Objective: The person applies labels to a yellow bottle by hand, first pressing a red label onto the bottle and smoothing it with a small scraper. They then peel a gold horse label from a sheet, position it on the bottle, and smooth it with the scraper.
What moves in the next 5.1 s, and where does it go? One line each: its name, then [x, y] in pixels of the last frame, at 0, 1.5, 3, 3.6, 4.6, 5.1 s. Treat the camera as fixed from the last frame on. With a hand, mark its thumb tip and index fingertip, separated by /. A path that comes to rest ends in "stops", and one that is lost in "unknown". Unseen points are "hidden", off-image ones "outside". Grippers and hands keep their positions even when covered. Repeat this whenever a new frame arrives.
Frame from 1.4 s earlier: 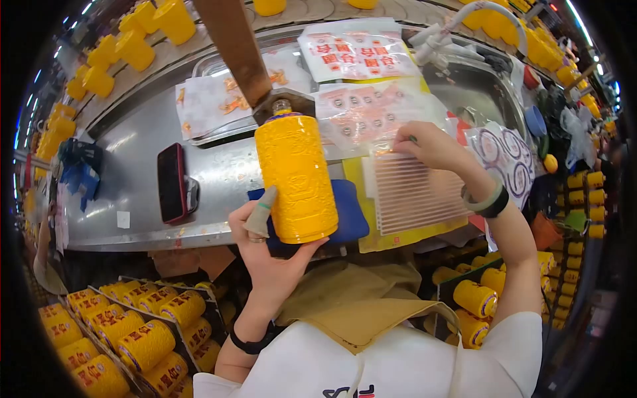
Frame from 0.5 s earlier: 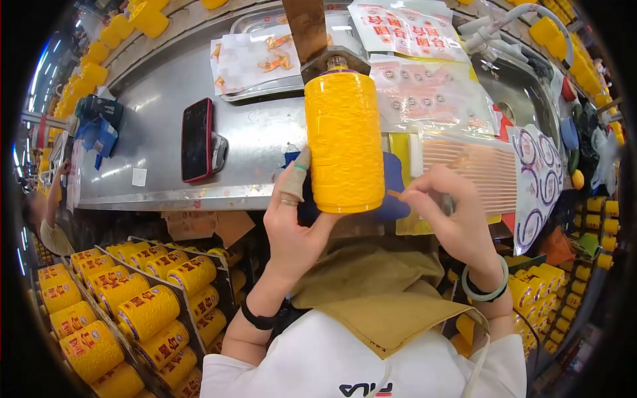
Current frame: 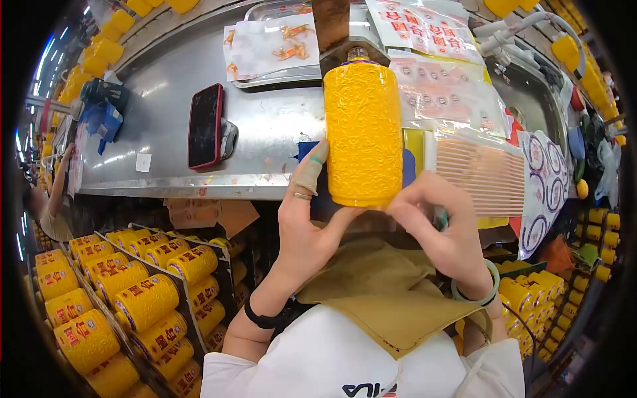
thin gold decal strip: [379, 208] [376, 205] [387, 202] [392, 201] [394, 201] [389, 203]
small green and black scraper: [439, 217] [435, 209] [448, 205] [450, 206] [450, 202] [445, 203]
left hand: [358, 207]/[325, 151] [361, 205]/[324, 141] [360, 203]/[361, 196] [363, 202]/[371, 195] [360, 202]/[376, 196] [360, 201]/[367, 196]
right hand: [397, 213]/[397, 212] [395, 203]/[401, 204] [410, 198]/[412, 198] [413, 200]/[414, 199] [415, 196]/[415, 195] [409, 199]/[409, 196]

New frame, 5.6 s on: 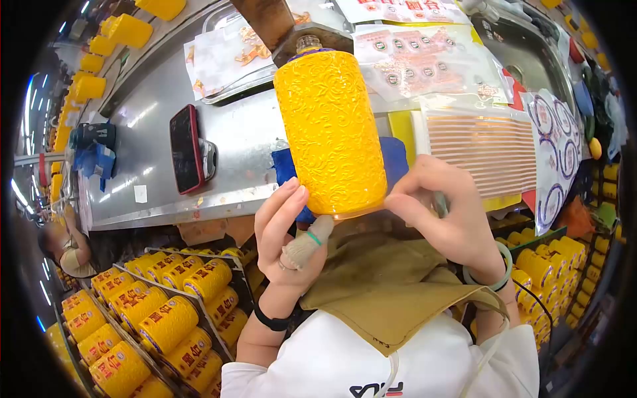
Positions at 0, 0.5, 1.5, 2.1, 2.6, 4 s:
small green and black scraper: [439, 204] [439, 201] [439, 203] [434, 204] [438, 193] [418, 205]
left hand: [327, 213]/[306, 199] [349, 212]/[341, 197] [338, 211]/[344, 207] [334, 212]/[311, 197] [335, 209]/[299, 185] [343, 214]/[338, 202]
right hand: [392, 206]/[397, 202] [394, 201]/[398, 197] [393, 204]/[397, 200] [385, 206]/[393, 202] [395, 192]/[402, 183] [369, 210]/[383, 194]

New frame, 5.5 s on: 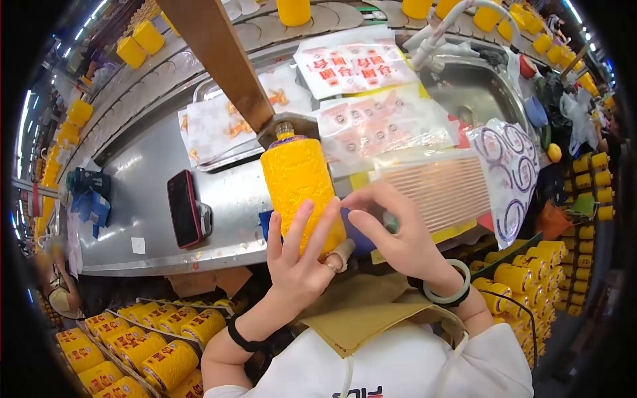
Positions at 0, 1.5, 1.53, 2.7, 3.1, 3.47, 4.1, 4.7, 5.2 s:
red Chinese character label: hidden hidden hidden [402, 80] [383, 67] [305, 192] [295, 184] stops
small green and black scraper: [389, 222] hidden hidden hidden hidden [358, 152] [332, 143] [329, 139] [330, 138]
left hand: [339, 247]/[333, 244] [257, 205]/[261, 173] [257, 205]/[261, 173] [258, 215]/[266, 181] [338, 250]/[271, 191] [337, 259]/[267, 185] [308, 204]/[270, 160] stops
right hand: [356, 217]/[352, 203] [407, 77]/[404, 70] [405, 74]/[402, 68] [404, 71]/[413, 76] [386, 65]/[394, 65] [311, 170]/[307, 153] [291, 153]/[303, 143] stops

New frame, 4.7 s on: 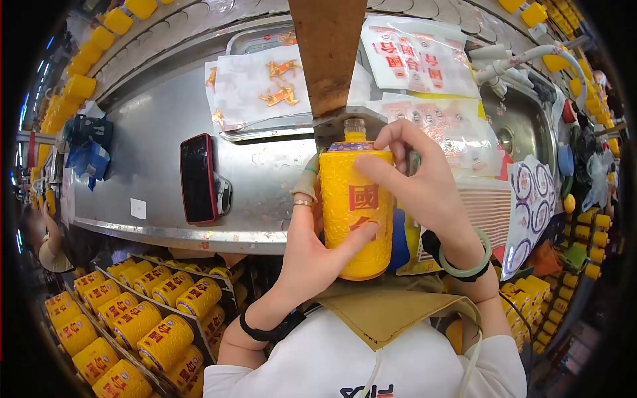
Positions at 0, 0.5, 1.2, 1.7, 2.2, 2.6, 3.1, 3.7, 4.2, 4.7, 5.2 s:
small green and black scraper: [413, 162] [414, 160] [416, 198] [417, 198] [420, 197] [417, 198] [416, 198] [415, 198] [431, 178] [414, 161] [384, 129]
left hand: [371, 229]/[332, 162] [372, 229]/[334, 163] [351, 194]/[323, 145] [349, 191]/[322, 144] [344, 190]/[321, 144] [348, 193]/[323, 145] [348, 190]/[323, 144] [349, 190]/[324, 144] [362, 204]/[324, 142] stops
right hand: [363, 165]/[378, 153] [363, 167]/[377, 154] [373, 197]/[388, 150] [375, 195]/[387, 152] [376, 195]/[387, 152] [374, 193]/[386, 150] [375, 194]/[387, 151] [372, 194]/[387, 150] [393, 165]/[390, 146] [373, 160]/[380, 143] [402, 134]/[386, 108]

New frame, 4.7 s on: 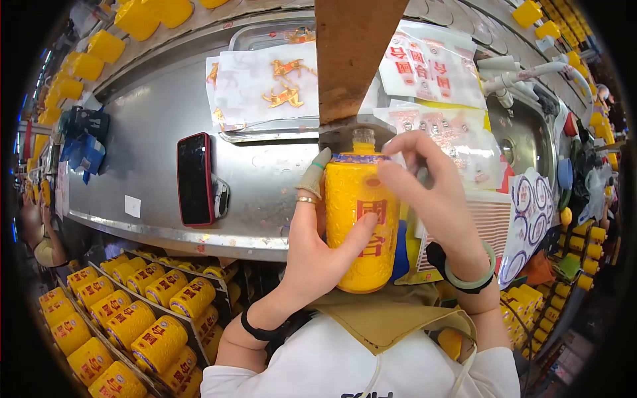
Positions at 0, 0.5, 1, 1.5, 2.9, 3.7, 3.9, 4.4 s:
small green and black scraper: [424, 178] [401, 147] [427, 146] [424, 197] [419, 231] [390, 241] [387, 276] [422, 217]
left hand: [372, 218]/[331, 153] [373, 217]/[330, 153] [370, 218]/[333, 153] [358, 199]/[337, 149] [357, 242]/[325, 174] [333, 225]/[327, 174] [336, 222]/[328, 172] [362, 239]/[332, 175]
right hand: [383, 175]/[390, 156] [419, 153]/[406, 125] [418, 158]/[419, 127] [390, 204]/[410, 181] [379, 242]/[401, 222] [392, 280]/[382, 277] [393, 301]/[380, 302] [430, 213]/[449, 184]

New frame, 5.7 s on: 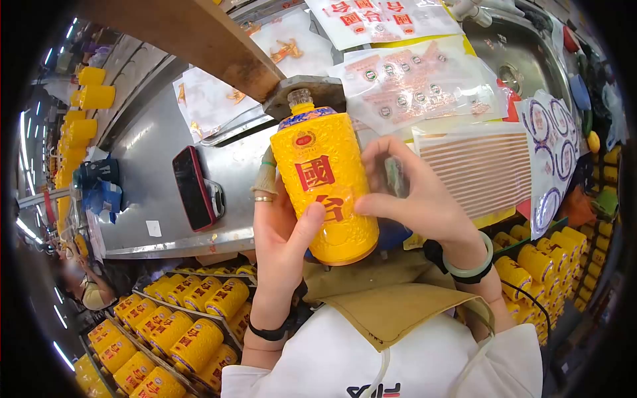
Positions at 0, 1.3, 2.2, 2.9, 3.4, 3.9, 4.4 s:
yellow embossed bottle: [324, 186] [317, 189] [313, 190] [304, 191] [316, 190] [324, 190] [324, 189]
small green and black scraper: [395, 177] [298, 218] [397, 114] [304, 257] [321, 282] [404, 129] [410, 163]
left hand: [319, 202]/[284, 152] [221, 205]/[269, 152] [367, 247]/[332, 163] [213, 220]/[250, 165] [237, 204]/[274, 159] [316, 209]/[292, 156] [330, 200]/[278, 141]
right hand: [359, 208]/[363, 163] [329, 251]/[292, 249] [407, 88]/[403, 56] [329, 288]/[298, 284] [345, 292]/[326, 302] [418, 117]/[416, 82] [368, 187]/[376, 149]

